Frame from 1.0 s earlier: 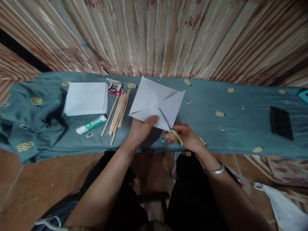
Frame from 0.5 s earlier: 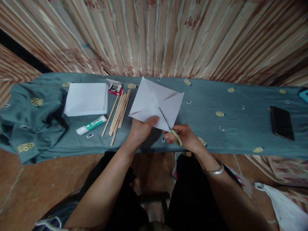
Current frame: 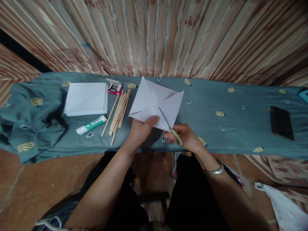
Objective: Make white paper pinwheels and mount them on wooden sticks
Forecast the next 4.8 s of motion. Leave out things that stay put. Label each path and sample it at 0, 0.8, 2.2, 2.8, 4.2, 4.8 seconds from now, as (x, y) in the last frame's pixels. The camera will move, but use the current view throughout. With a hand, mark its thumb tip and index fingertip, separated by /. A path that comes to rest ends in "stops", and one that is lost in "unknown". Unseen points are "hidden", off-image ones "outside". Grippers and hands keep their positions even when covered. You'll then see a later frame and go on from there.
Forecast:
white paper square with diagonal cuts: (156, 103) (147, 102) (155, 98) (160, 94) stops
green-handled scissors: (172, 131) (183, 118) (177, 122) (170, 119) (164, 118) (165, 118)
left hand: (159, 117)/(152, 104) (154, 110)/(145, 97) (152, 106)/(148, 97) (157, 105)/(150, 94) (157, 107)/(151, 97) (158, 107)/(151, 98)
right hand: (162, 139)/(165, 137) (176, 120)/(173, 119) (175, 129)/(165, 130) (163, 129)/(159, 131) (159, 126)/(154, 130) (159, 125)/(155, 130)

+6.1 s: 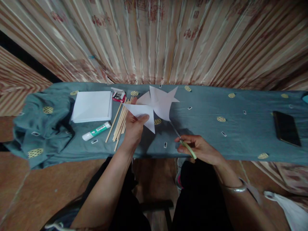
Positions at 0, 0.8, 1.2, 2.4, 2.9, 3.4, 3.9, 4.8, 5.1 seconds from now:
white paper square with diagonal cuts: (153, 107) (164, 124) (162, 124) (161, 122) stops
green-handled scissors: (182, 141) (204, 121) stops
green and white glue stick: (98, 131) (98, 131) (98, 131) hidden (152, 129) (174, 112) (176, 113) (173, 114) (172, 115)
white glue stick cap: (86, 137) (86, 137) (86, 137) hidden (140, 117) (155, 116) (145, 121) stops
left hand: (151, 116)/(141, 100) (155, 132)/(144, 111) (151, 134)/(145, 115) (138, 127)/(127, 104) (136, 115)/(135, 108) (160, 118)/(157, 114) (145, 123)/(150, 119) (162, 134)/(164, 128) (162, 135)/(163, 130)
right hand: (177, 150)/(175, 144) (204, 127)/(212, 118) (201, 121)/(204, 119) unknown

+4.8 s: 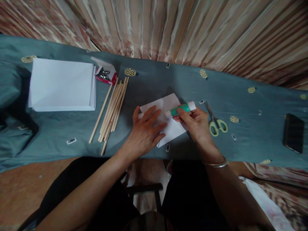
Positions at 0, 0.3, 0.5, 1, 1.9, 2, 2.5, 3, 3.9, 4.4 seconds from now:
green and white glue stick: (181, 110) (180, 110) (179, 110) (177, 111) (182, 110) (181, 110) (180, 109) (178, 110) (175, 112) (175, 113)
right hand: (177, 109)/(179, 112) (175, 109)/(177, 112) (174, 109)/(177, 112) (171, 111)/(175, 114) (177, 111)/(179, 111) (174, 113)/(177, 112) (169, 114)/(173, 113) (167, 116)/(169, 114) (166, 118)/(167, 114) (166, 121)/(166, 117)

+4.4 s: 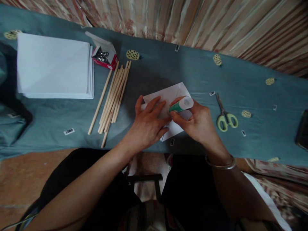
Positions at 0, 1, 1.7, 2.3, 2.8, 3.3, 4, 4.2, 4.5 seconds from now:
green and white glue stick: (181, 105) (186, 108) (191, 104) (189, 101) (186, 102) (198, 97) (187, 100) (179, 103) (173, 107)
white glue stick cap: (143, 107) (143, 107) (143, 107) (143, 107) (143, 107) (143, 107) (141, 107) (146, 106) (150, 111)
left hand: (169, 129)/(171, 121) (168, 129)/(171, 122) (169, 129)/(171, 122) (169, 129)/(171, 122) (169, 129)/(171, 122) (169, 129)/(171, 123) (143, 112)/(147, 102) (149, 112)/(148, 98) (153, 118)/(153, 106)
right hand: (172, 113)/(172, 108) (176, 116)/(175, 110) (178, 110)/(179, 107) (176, 107)/(178, 104) (174, 109)/(175, 103) (189, 97)/(181, 99) (191, 96)/(182, 97) (183, 100)/(176, 98) (178, 105)/(174, 101)

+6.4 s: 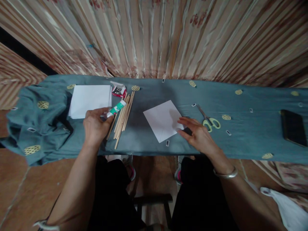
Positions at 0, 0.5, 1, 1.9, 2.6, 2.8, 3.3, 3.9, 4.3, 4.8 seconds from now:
left hand: (112, 116)/(109, 109) (160, 131)/(164, 129) (160, 138)/(163, 128) (161, 142)/(165, 132) (164, 136)/(167, 133) (165, 135)/(167, 130) (165, 134)/(169, 129) (166, 133)/(172, 122) stops
right hand: (179, 130)/(176, 123) (165, 140)/(162, 132) (165, 140)/(163, 130) (166, 140)/(165, 134) (173, 132)/(171, 132) (172, 128)/(171, 128) (171, 126)/(170, 125) (171, 125)/(170, 125) (172, 125)/(170, 125) (175, 124)/(170, 123)

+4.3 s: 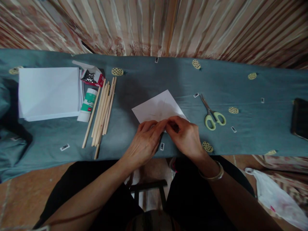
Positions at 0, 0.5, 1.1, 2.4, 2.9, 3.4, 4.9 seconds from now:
right hand: (167, 124)/(166, 124) (171, 124)/(165, 122) (169, 124)/(160, 122) (185, 115)/(185, 114) (188, 118)/(181, 114) (178, 114)/(177, 115) (171, 115)/(170, 116)

